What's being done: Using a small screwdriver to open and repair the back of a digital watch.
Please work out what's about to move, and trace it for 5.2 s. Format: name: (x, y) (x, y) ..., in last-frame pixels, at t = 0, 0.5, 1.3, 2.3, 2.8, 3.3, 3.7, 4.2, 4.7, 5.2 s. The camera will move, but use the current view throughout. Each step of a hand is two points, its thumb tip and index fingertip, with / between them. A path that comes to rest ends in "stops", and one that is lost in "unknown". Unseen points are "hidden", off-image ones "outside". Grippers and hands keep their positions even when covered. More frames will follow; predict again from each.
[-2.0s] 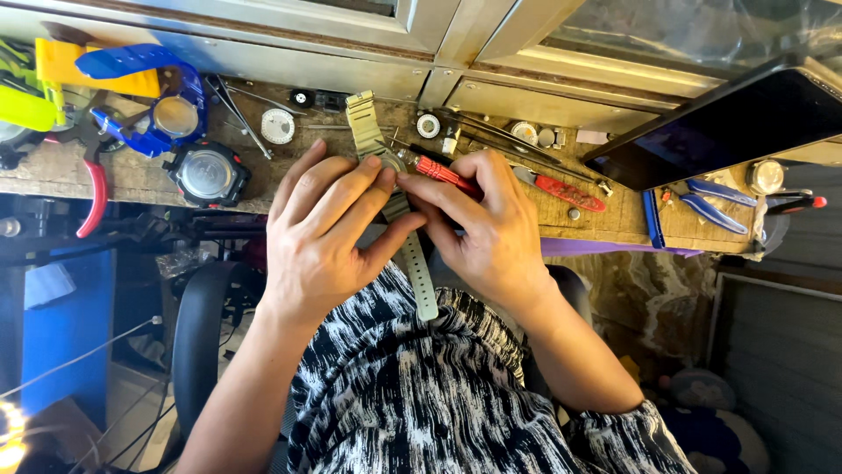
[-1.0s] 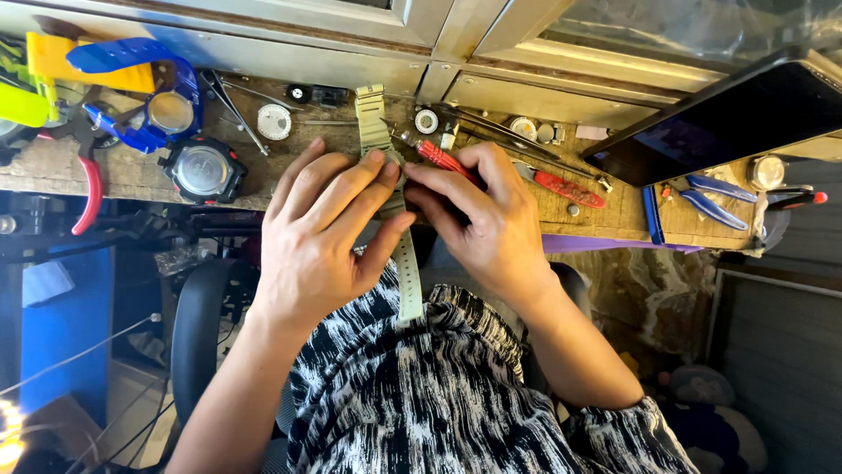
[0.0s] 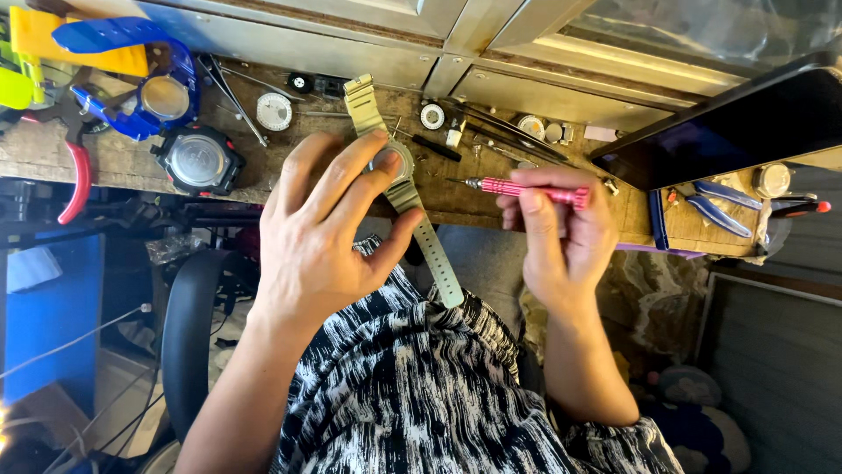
pale green digital watch: (392, 162) (392, 158) (400, 160) (375, 166) (376, 168) (385, 163) (384, 164) (386, 163) (385, 164) (376, 169)
red precision screwdriver: (518, 190) (569, 232) (452, 187) (451, 162) (455, 167) (455, 161) (449, 145) stops
left hand: (418, 201)/(393, 164) (416, 203)/(398, 161) (419, 202)/(404, 161) (409, 208)/(386, 172) (407, 209)/(385, 172) (411, 205)/(393, 167) (411, 203)/(397, 164) (412, 202)/(394, 168) (413, 204)/(392, 168) (407, 209)/(387, 183)
right hand: (533, 189)/(524, 180) (542, 212)/(527, 203) (443, 190)/(445, 174) (410, 174)/(406, 182) (408, 177)/(405, 179) (405, 179)/(408, 179) (404, 175)/(414, 171) (404, 176)/(407, 175) stops

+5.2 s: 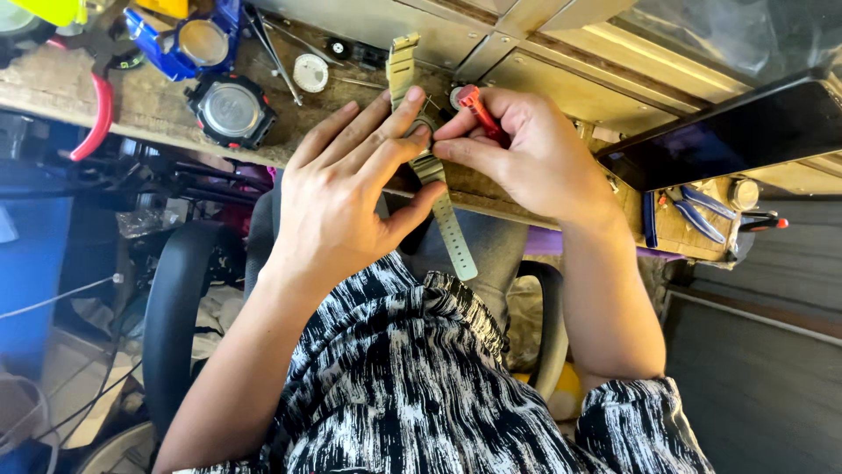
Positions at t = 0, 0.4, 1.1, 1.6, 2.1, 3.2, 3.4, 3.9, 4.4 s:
red precision screwdriver: (484, 116) (483, 115) (483, 116) (484, 117) (485, 118) (573, 119) (538, 141) (499, 145) (491, 145)
right hand: (435, 145)/(436, 146) (435, 146)/(437, 145) (435, 146)/(440, 143) (436, 147)/(440, 142) (437, 148)/(438, 143) (590, 115)/(589, 93) (550, 135)/(553, 127) (501, 146)/(506, 137) (492, 145)/(499, 136)

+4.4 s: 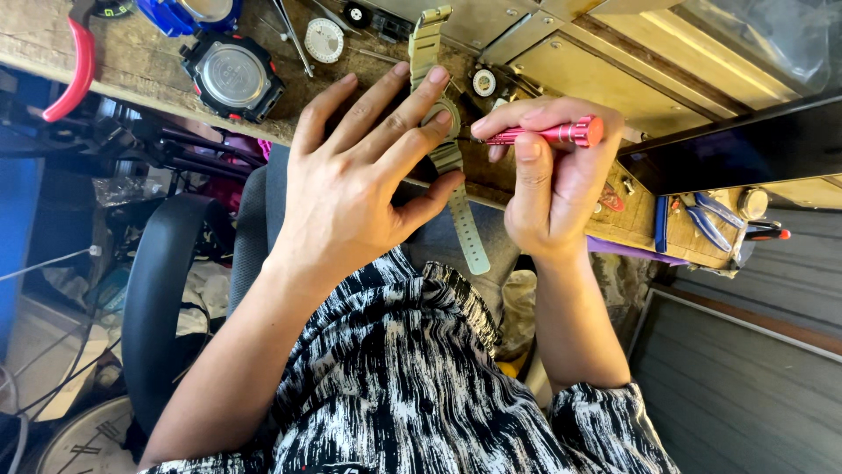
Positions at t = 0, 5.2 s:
pale green digital watch: (438, 120) (457, 114)
left hand: (461, 162)/(445, 127) (485, 157)/(468, 123)
right hand: (532, 136)/(538, 126) (649, 141)/(655, 132)

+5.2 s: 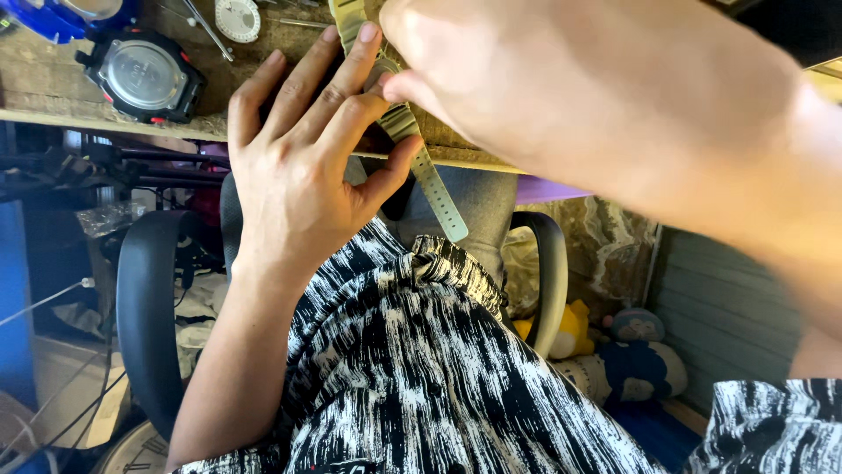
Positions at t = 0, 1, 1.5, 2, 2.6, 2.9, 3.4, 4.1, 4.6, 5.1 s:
pale green digital watch: (378, 79) (375, 90) (357, 99) (354, 97) (368, 95) (366, 91) (371, 89) (347, 93) (334, 98) (326, 104)
red precision screwdriver: hidden (497, 84) (525, 91) (459, 124) (449, 116) (447, 109) (440, 94) (448, 85) (424, 80) (427, 68)
left hand: (420, 122)/(393, 88) (413, 149)/(384, 89) (371, 125)/(365, 109) (398, 130)/(366, 135) (344, 132)/(243, 96) (371, 131)/(286, 83) (387, 121)/(299, 69) (364, 116)/(331, 79) (353, 120)/(316, 93) (343, 124)/(301, 108)
right hand: (587, 71)/(592, 58) (500, 108)/(492, 43) (506, 103)/(521, 83) (438, 126)/(437, 104) (436, 121)/(443, 97) (438, 116)/(444, 98) (435, 100)/(447, 83) (400, 82)/(392, 82) (376, 84)/(365, 89) (369, 83)/(368, 92)

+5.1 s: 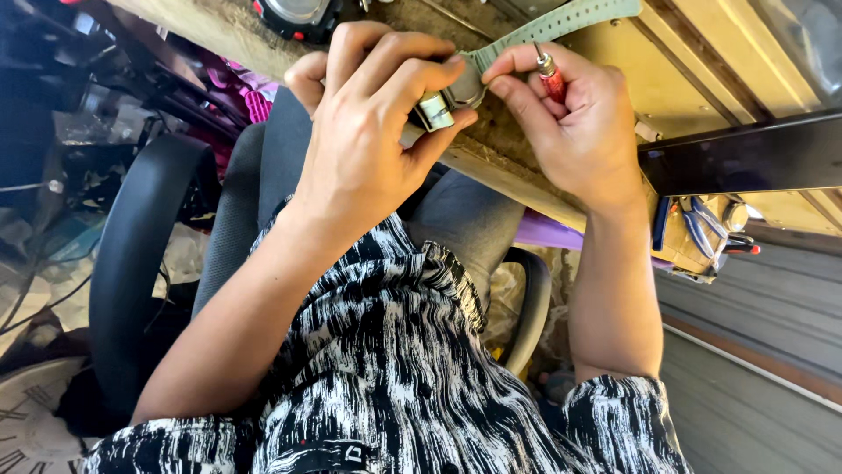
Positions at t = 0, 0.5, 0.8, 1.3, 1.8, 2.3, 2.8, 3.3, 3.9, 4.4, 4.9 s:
pale green digital watch: (460, 83) (460, 82) (459, 82) (461, 82) (462, 81) (472, 81) (478, 74) stops
red precision screwdriver: (554, 83) (549, 84) (547, 86) (545, 92) (540, 90) (547, 93) (601, 101) (594, 88) (591, 91) (585, 90) (583, 89)
left hand: (480, 104)/(453, 76) (477, 102)/(453, 77) (473, 103)/(453, 76) (477, 103)/(454, 75) (477, 102)/(457, 74) (480, 104)/(463, 75) (484, 99)/(480, 83) (490, 95)/(484, 84) (489, 93)/(482, 82) (487, 93)/(484, 84) (476, 107)/(502, 73)
right hand: (494, 79)/(492, 86) (495, 78)/(489, 86) (498, 78)/(490, 87) (495, 79)/(490, 79) (496, 79)/(491, 77) (515, 82)/(509, 64) (589, 100)/(613, 79) (614, 89)/(594, 76) (610, 90)/(589, 80) (601, 87)/(586, 77) (601, 88)/(583, 76)

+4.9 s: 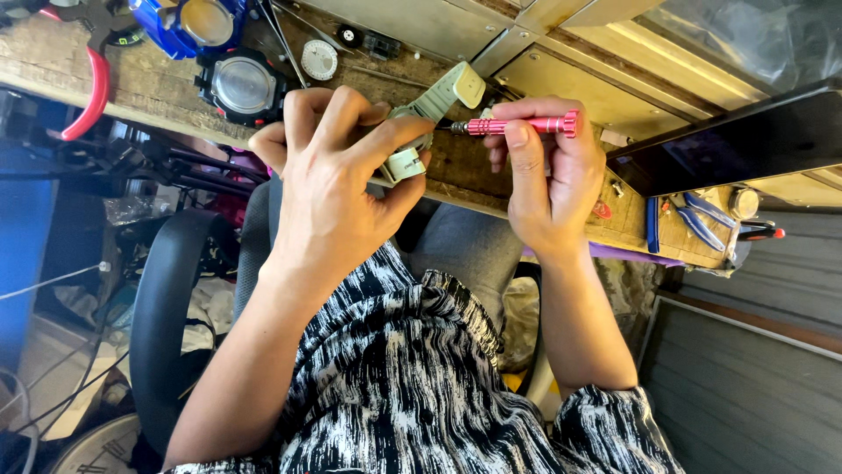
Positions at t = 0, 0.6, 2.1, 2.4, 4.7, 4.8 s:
red precision screwdriver: (507, 126) (510, 124) (490, 88) hidden hidden (465, 102)
left hand: (415, 157)/(427, 127) (421, 150)/(429, 128) (428, 147)/(422, 138) (428, 146)/(421, 139) (433, 155)/(424, 136) (434, 155)/(427, 131)
right hand: (519, 124)/(506, 114) (513, 117)/(506, 111) (452, 105)/(549, 110) (473, 92)/(531, 70) (450, 99)/(560, 58) (482, 90)/(513, 82)

